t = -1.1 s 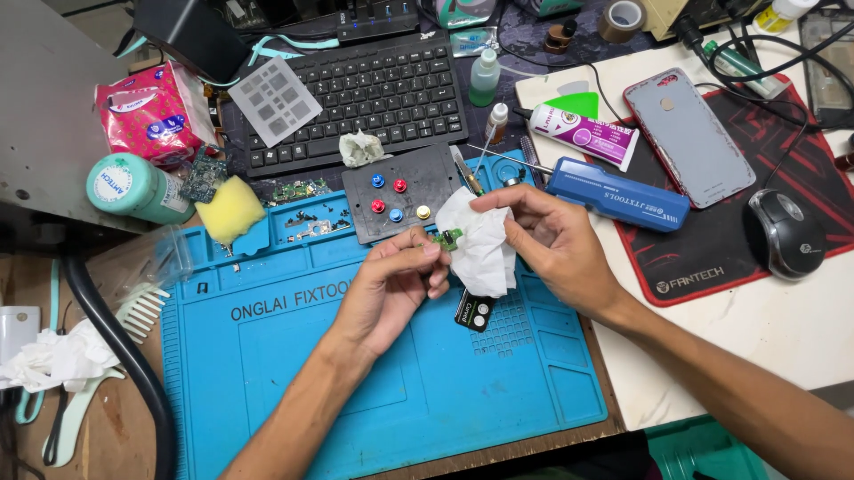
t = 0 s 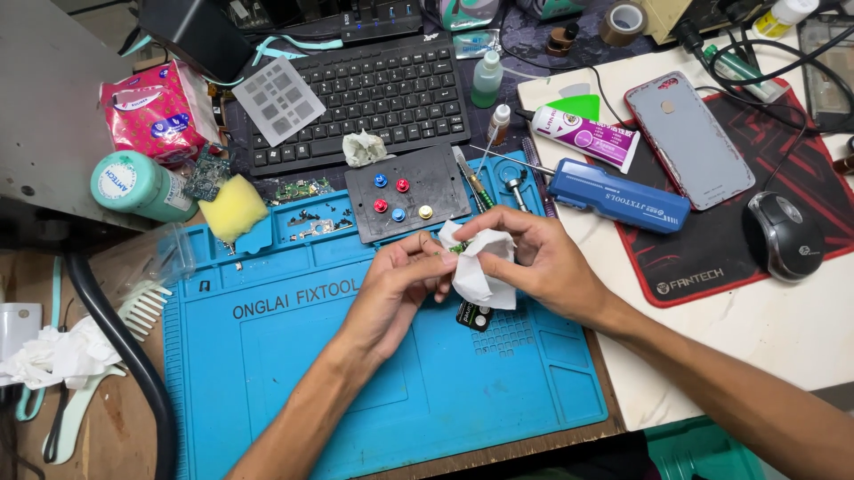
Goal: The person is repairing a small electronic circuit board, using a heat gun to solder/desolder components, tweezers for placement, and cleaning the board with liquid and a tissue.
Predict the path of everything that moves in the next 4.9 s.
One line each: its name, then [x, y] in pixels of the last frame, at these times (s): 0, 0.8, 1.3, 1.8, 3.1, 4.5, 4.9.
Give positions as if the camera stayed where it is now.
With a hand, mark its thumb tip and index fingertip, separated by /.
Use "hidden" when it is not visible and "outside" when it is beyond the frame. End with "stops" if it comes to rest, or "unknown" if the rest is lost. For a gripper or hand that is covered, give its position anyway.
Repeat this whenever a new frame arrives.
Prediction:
small green circuit board: [458, 248] [464, 247] [441, 240] [465, 239] [449, 228] [460, 234] [463, 234]
white tissue: [483, 268] [488, 250] [478, 227] [493, 241] [489, 247] [495, 250] [505, 224]
left hand: [452, 259]/[443, 267] [459, 252]/[453, 253] [434, 232]/[430, 229] [455, 253]/[459, 213] [441, 243]/[437, 209] [446, 248]/[450, 217] [447, 247]/[453, 216]
right hand: [472, 258]/[458, 229] [483, 239]/[467, 215] [497, 218]/[485, 188] [490, 209]/[478, 211] [497, 205]/[466, 216] [500, 204]/[488, 228] [538, 183]/[511, 192]

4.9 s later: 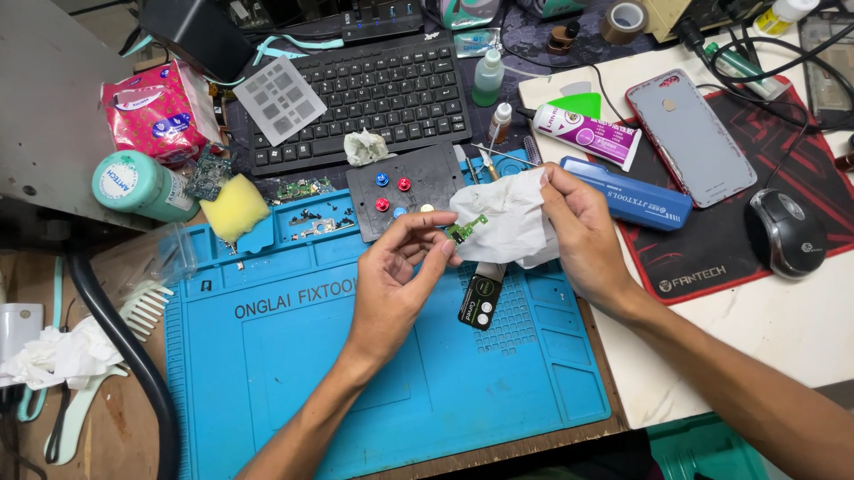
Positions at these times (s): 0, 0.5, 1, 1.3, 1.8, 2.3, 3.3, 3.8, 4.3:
small green circuit board: [464, 231] [468, 244] [461, 229] [459, 237] [465, 235] [464, 239] [446, 234] [478, 251] [451, 236]
white tissue: [506, 221] [495, 256] [503, 219] [488, 263] [487, 246] [487, 264] [507, 213] [493, 229] [479, 235]
left hand: [448, 244]/[453, 213] [464, 255]/[475, 226] [443, 241]/[453, 211] [445, 242]/[459, 213] [454, 245]/[456, 243] [453, 242]/[455, 237] [427, 226]/[428, 230] [471, 259]/[462, 240] [458, 251]/[451, 235]
right hand: [539, 180]/[511, 190] [476, 236]/[476, 240] [526, 183]/[503, 196] [481, 236]/[474, 229] [497, 213]/[477, 217] [485, 230]/[471, 235] [526, 187]/[512, 208] [477, 238]/[485, 240] [501, 197]/[458, 221]

